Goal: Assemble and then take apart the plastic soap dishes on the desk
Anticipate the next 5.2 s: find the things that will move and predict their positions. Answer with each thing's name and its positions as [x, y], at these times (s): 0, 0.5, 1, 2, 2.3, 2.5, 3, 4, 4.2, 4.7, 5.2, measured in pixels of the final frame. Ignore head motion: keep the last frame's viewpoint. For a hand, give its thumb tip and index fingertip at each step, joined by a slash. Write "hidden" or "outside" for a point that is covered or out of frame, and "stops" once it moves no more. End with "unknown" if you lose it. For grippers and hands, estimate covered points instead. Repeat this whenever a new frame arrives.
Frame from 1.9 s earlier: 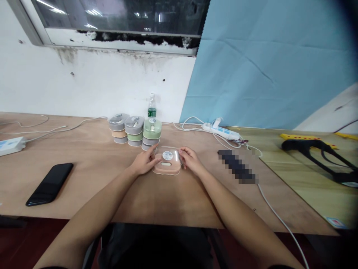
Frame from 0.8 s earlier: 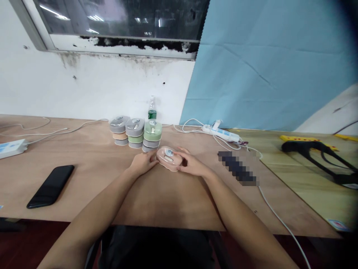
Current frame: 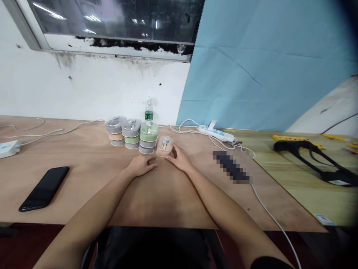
clear plastic lid with sticker: [165, 143] [164, 143] [164, 143] [181, 140] [179, 142] [177, 143] [175, 137] stops
peach soap dish shell: [164, 148] [164, 149] [164, 149] [164, 149] [164, 149] [164, 149] [164, 149] [164, 151] [164, 151] [199, 142] [192, 143]
left hand: [156, 165]/[156, 159] [152, 163]/[151, 158] [153, 164]/[152, 158] [154, 165]/[153, 158] [154, 165]/[153, 158] [154, 165]/[153, 158] [154, 165]/[154, 158] [162, 160]/[161, 159] stops
right hand: [168, 156]/[172, 143] [174, 155]/[176, 144] [174, 159]/[173, 152] [186, 144]/[188, 140] unknown

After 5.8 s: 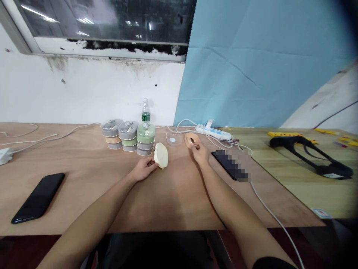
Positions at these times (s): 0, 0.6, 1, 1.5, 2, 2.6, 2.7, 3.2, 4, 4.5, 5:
cream soap dish tray: [161, 155] [158, 155] [167, 158] [186, 148] [182, 143] [183, 139] stops
right hand: [192, 145]/[193, 144] [172, 158]/[172, 147] [159, 173]/[159, 162] [180, 147]/[187, 147] [182, 147]/[185, 142] [185, 143]/[189, 136] [185, 143]/[188, 138] [185, 145]/[187, 138] [193, 144]/[191, 139] [185, 144]/[187, 137] [178, 147]/[182, 138]

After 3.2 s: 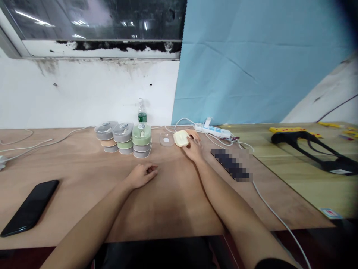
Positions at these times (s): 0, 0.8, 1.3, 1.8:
right hand: [183, 146]/[186, 138] [191, 144]/[189, 139] [183, 144]/[186, 137] [176, 148]/[180, 138]

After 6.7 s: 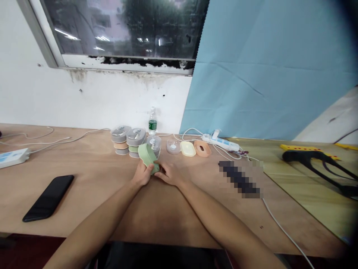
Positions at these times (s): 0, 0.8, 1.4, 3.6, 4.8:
green soap dish shell: [148, 157] [153, 153] [150, 152] [203, 144] [203, 145]
cream soap dish tray: hidden [142, 158] [141, 159] [150, 159] [152, 159]
left hand: [152, 164]/[154, 160] [154, 166]/[154, 161] [156, 167]/[153, 160] stops
right hand: [155, 174]/[154, 163] [162, 167]/[159, 158] [162, 166]/[162, 157] [204, 150]/[203, 149] [196, 149]/[197, 145]

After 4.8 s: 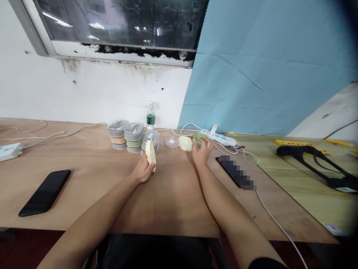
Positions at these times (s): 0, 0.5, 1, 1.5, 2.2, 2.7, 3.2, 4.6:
cream soap dish tray: [150, 154] [146, 153] [188, 137] [187, 142] stops
clear plastic lid with sticker: [151, 137] [151, 137] [151, 137] [151, 137] [151, 137] [153, 139] [155, 141] [173, 146]
gray soap dish shell: [153, 142] [153, 142] [153, 142] [153, 142] [150, 143] [154, 144] [156, 145] [157, 154]
left hand: [154, 163]/[154, 154] [153, 164]/[154, 153] [161, 166]/[152, 145] [161, 170]/[161, 158] [154, 159]/[152, 147] [154, 159]/[150, 144] [157, 163]/[152, 146] [160, 168]/[156, 147]
right hand: [194, 144]/[195, 140] [154, 172]/[155, 168] [192, 143]/[191, 147] [191, 142]/[191, 146] [185, 144]/[185, 150] [162, 155]/[166, 143] [160, 158]/[164, 144] [185, 144]/[188, 141]

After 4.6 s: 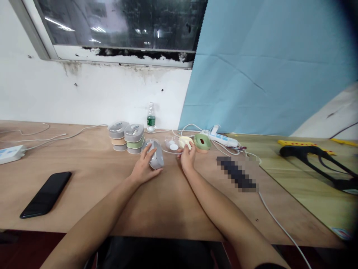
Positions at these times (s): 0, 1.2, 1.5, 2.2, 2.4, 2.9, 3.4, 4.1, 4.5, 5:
gray soap dish shell: [157, 155] [157, 157] [157, 157] [157, 158] [157, 158] [155, 153] [156, 150] [155, 147] [202, 133] [209, 140]
cream soap dish tray: hidden hidden hidden hidden hidden hidden [154, 156] [150, 150] [157, 146] [158, 148]
left hand: [160, 169]/[157, 148] [162, 170]/[157, 149] [161, 170]/[157, 148] [162, 170]/[157, 148] [162, 170]/[157, 148] [161, 167]/[152, 146] [157, 162]/[151, 144] [156, 162]/[150, 143] [152, 160]/[153, 146] [153, 161]/[154, 147]
right hand: [186, 145]/[189, 142] [171, 146]/[170, 140] [172, 147]/[172, 142] [175, 145]/[173, 144] [175, 145]/[173, 143] [158, 167]/[162, 147] [162, 158]/[159, 150] [158, 162]/[162, 151] [202, 142]/[204, 142] [217, 141]/[214, 145]

